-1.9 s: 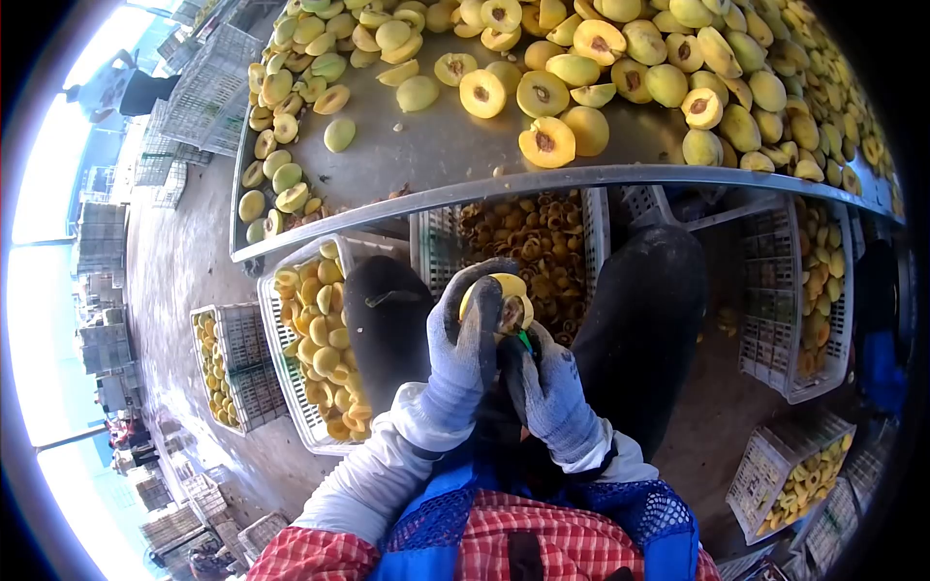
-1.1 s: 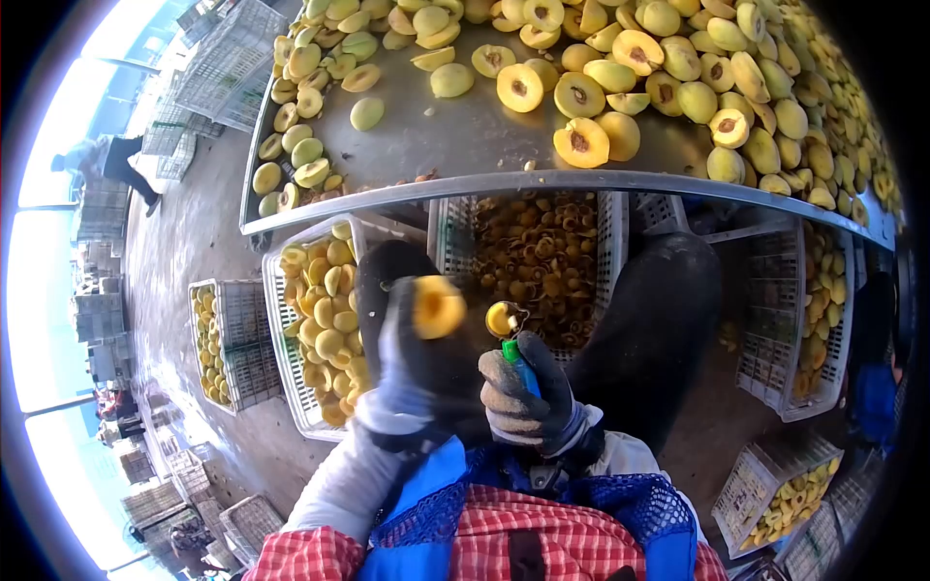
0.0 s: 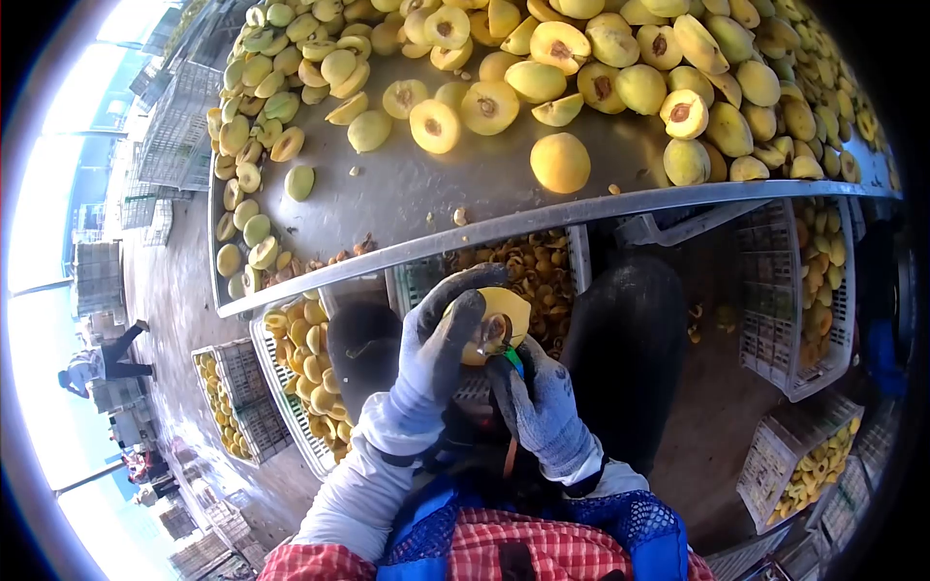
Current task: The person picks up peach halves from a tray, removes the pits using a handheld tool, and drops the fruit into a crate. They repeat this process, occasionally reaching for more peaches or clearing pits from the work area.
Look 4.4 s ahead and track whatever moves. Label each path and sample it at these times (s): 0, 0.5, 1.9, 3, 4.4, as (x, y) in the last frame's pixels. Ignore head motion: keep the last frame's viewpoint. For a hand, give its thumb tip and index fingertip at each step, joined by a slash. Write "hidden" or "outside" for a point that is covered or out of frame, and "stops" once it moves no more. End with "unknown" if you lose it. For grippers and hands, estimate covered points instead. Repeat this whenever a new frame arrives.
pitting tool with green and blue handle: (511, 356) (492, 381) (456, 399) (428, 408) (464, 383)
yellow peach half: (496, 322) (469, 356) hidden hidden hidden
left hand: (474, 291)/(493, 271) (456, 344)/(463, 314) (295, 411)/(294, 409) (331, 360)/(308, 342) (296, 393)/(284, 385)
right hand: (495, 366)/(497, 341) (479, 393)/(477, 373) (471, 376)/(440, 411) (426, 385)/(420, 410) (470, 363)/(447, 383)

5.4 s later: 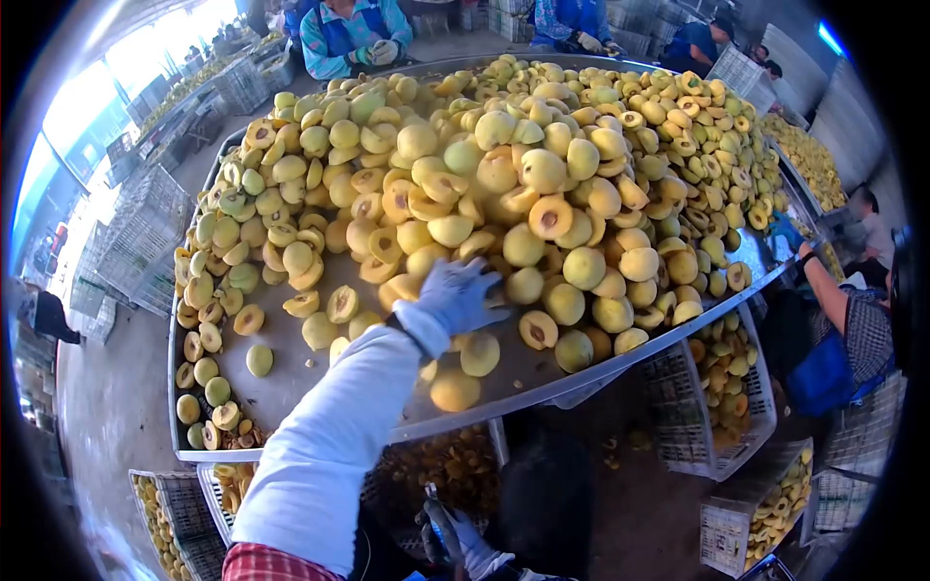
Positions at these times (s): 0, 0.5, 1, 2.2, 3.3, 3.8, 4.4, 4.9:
pitting tool with green and blue handle: (436, 511) (444, 505) (450, 510) (438, 512) (406, 569) (422, 555) (425, 576) (415, 580)
yellow peach half: hidden hidden hidden (394, 528) (403, 524) (392, 543) (411, 544) (407, 543)
left hand: (505, 316)/(495, 279) (558, 217)/(554, 162) (463, 280)/(453, 251) (375, 523)/(385, 500) (387, 529)/(386, 508) (385, 538)/(385, 518) (409, 541)/(415, 527) (384, 530)/(410, 527)
right hand: (430, 503)/(423, 519) (439, 499)/(430, 516) (444, 500)/(432, 517) (421, 525)/(418, 517) (401, 565)/(401, 556) (408, 562)/(418, 555) (432, 559)/outside (423, 565)/outside

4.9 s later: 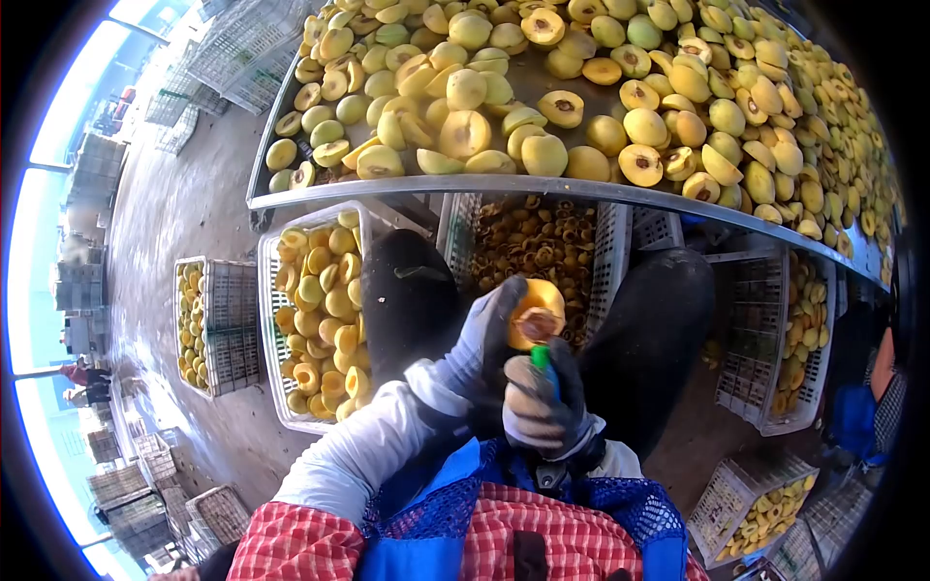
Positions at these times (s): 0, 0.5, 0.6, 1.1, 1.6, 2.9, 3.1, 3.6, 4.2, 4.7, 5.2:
pitting tool with green and blue handle: (541, 357) (483, 360) (485, 363) (533, 334) (539, 289) (558, 327) (536, 330) (535, 291) (545, 272) (546, 300) (552, 305)
yellow peach half: (533, 312) (475, 309) (478, 316) (324, 306) hidden hidden hidden hidden hidden hidden hidden
yellow peach half: (439, 161) (439, 161) (439, 161) (439, 161) (455, 142) (506, 293) (348, 286) hidden hidden hidden hidden
greenish-yellow peach half: (379, 163) (379, 163) (379, 163) (379, 163) (379, 163) (379, 163) (379, 163) (423, 158) (517, 238) (528, 265) (537, 268)
left hand: (516, 283)/(542, 294) (457, 292)/(465, 281) (462, 298)/(471, 286) (298, 306)/(304, 293) (470, 153)/(436, 140) (464, 261)/(518, 266) (339, 276)/(333, 260) (429, 160)/(403, 143) (512, 221)/(504, 202) (525, 253)/(514, 231) (541, 246)/(535, 233)
right hand: (557, 337)/(546, 388) (480, 338)/(466, 367) (490, 341)/(471, 389) (548, 329)/(513, 352) (540, 295)/(522, 292) (576, 313)/(559, 352) (551, 318)/(526, 347) (546, 283)/(519, 309) (530, 280)/(537, 276) (532, 314)/(534, 297) (541, 312)/(543, 301)

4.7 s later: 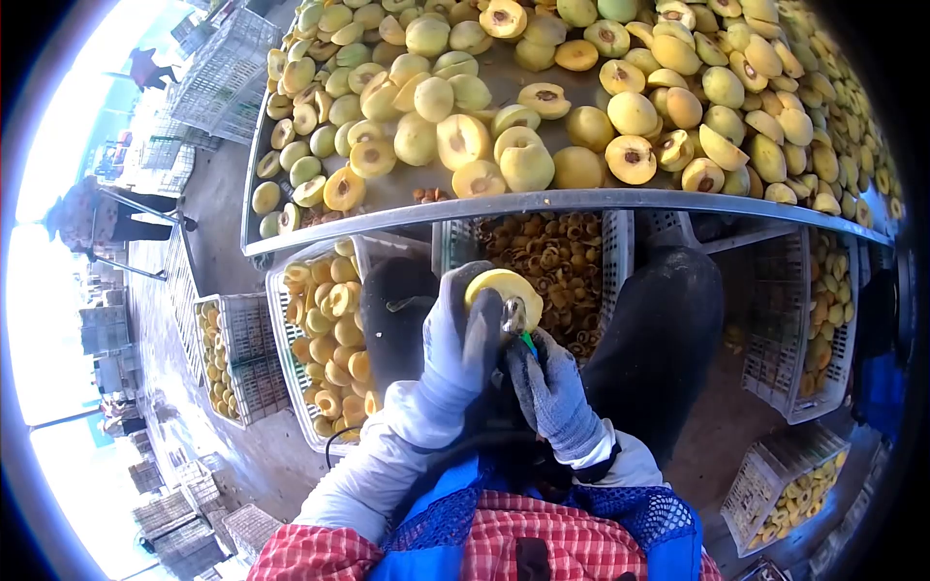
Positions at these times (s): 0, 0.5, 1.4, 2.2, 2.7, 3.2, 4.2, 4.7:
pitting tool with green and blue handle: (526, 338) (533, 344) (535, 347) (562, 326) (534, 360) (538, 351) (550, 380) (540, 388)
greenish-yellow peach half: (504, 302) (512, 307) (513, 313) (497, 340) (504, 323) (514, 318) (539, 317) (538, 337)
left hand: (494, 296)/(484, 269) (507, 292)/(505, 271) (516, 303)/(504, 282) (495, 317)/(511, 309) (488, 309)/(500, 302) (517, 301)/(520, 290) (550, 321)/(542, 293) (537, 331)/(549, 317)
right hand: (511, 356)/(513, 336) (520, 355)/(524, 338) (527, 358)/(530, 336) (526, 351)/(541, 334) (521, 371)/(532, 360) (530, 360)/(525, 341) (550, 359)/(526, 384) (554, 364)/(537, 412)

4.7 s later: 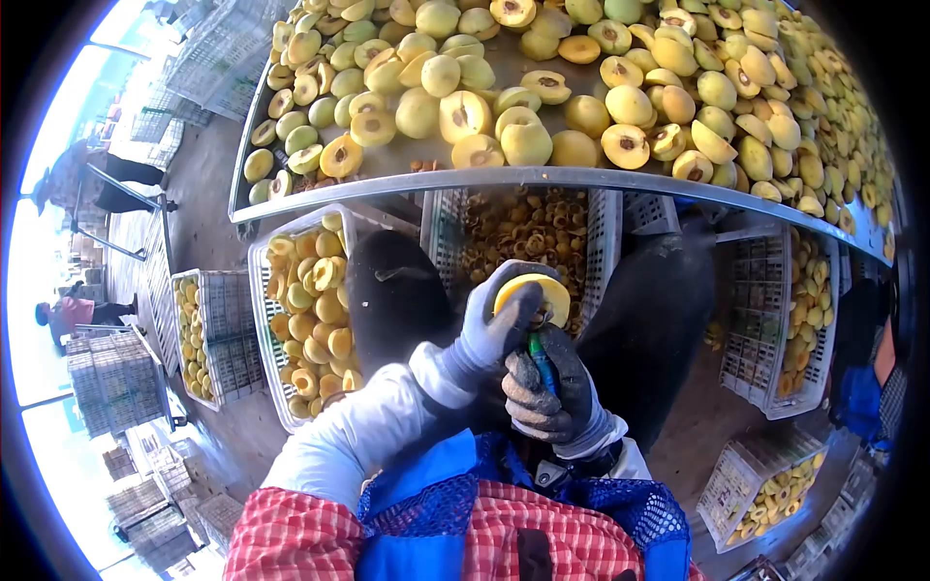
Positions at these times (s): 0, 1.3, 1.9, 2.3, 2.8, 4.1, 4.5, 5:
pitting tool with green and blue handle: (538, 350) (498, 343) (521, 281) (515, 254) (497, 308) (512, 285) (486, 275) (498, 299)
orange-yellow peach half: (341, 157) (341, 157) (362, 138) (474, 262) (479, 276) hidden hidden hidden
small greenish peach half: (304, 160) (304, 160) (304, 160) (304, 160) (304, 160) (323, 132) (468, 237) (478, 268)
left hand: (536, 291)/(547, 281) (316, 357)/(307, 347) (375, 155)/(358, 122) (458, 229)/(469, 220) (463, 258)/(470, 243) (340, 137)/(335, 124) (442, 222)/(465, 208) (459, 255)/(466, 236)
right hand: (551, 327)/(535, 374) (519, 326)/(476, 361) (520, 276)/(499, 296) (491, 268)/(492, 256) (486, 318)/(492, 309) (514, 275)/(499, 299) (476, 283)/(478, 276) (493, 312)/(494, 300)

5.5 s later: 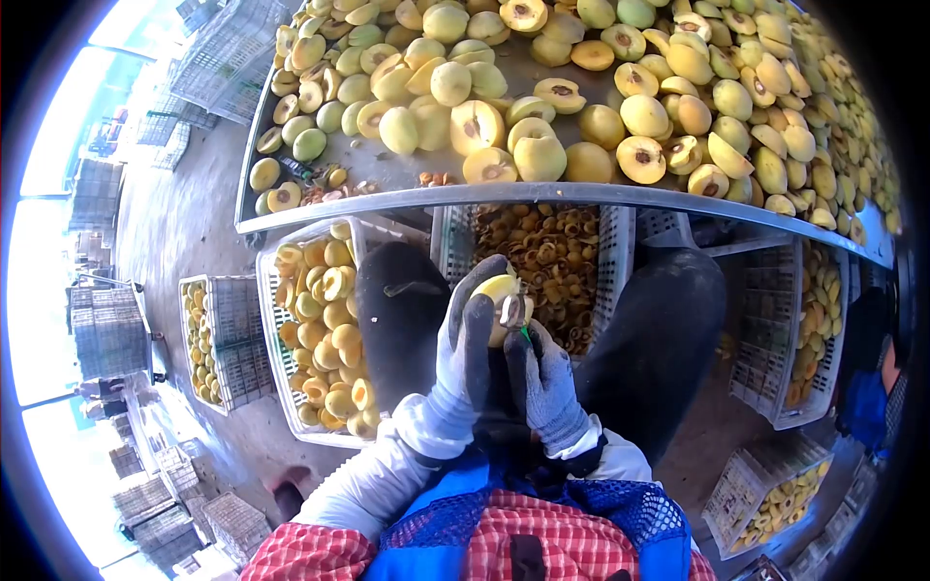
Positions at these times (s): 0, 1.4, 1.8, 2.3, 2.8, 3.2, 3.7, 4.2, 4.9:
pitting tool with green and blue handle: (525, 333) hidden (531, 360) (534, 358) (499, 345) (526, 313) (547, 278) (509, 312) (516, 328)
small greenish peach half: (503, 308) (529, 312) (525, 311) (478, 313) (466, 351) hidden hidden hidden hidden
pale yellow peach half: (400, 129) (400, 129) (400, 129) (400, 129) (400, 129) (400, 129) (414, 155) (489, 279) (493, 298)
left hand: (478, 292)/(498, 273) (535, 303)/(539, 282) (526, 297)/(546, 296) (451, 294)/(486, 300) (471, 346)/(461, 322) (325, 307)/(298, 290) (416, 147)/(412, 136) (482, 250)/(486, 233) (475, 287)/(493, 274)
right hand: (512, 341)/(508, 323) (539, 349)/(507, 364) (546, 341)/(526, 386) (551, 341)/(523, 386) (483, 353)/(496, 348) (508, 332)/(518, 307) (535, 285)/(531, 282) (496, 321)/(507, 313) (506, 334)/(508, 324)

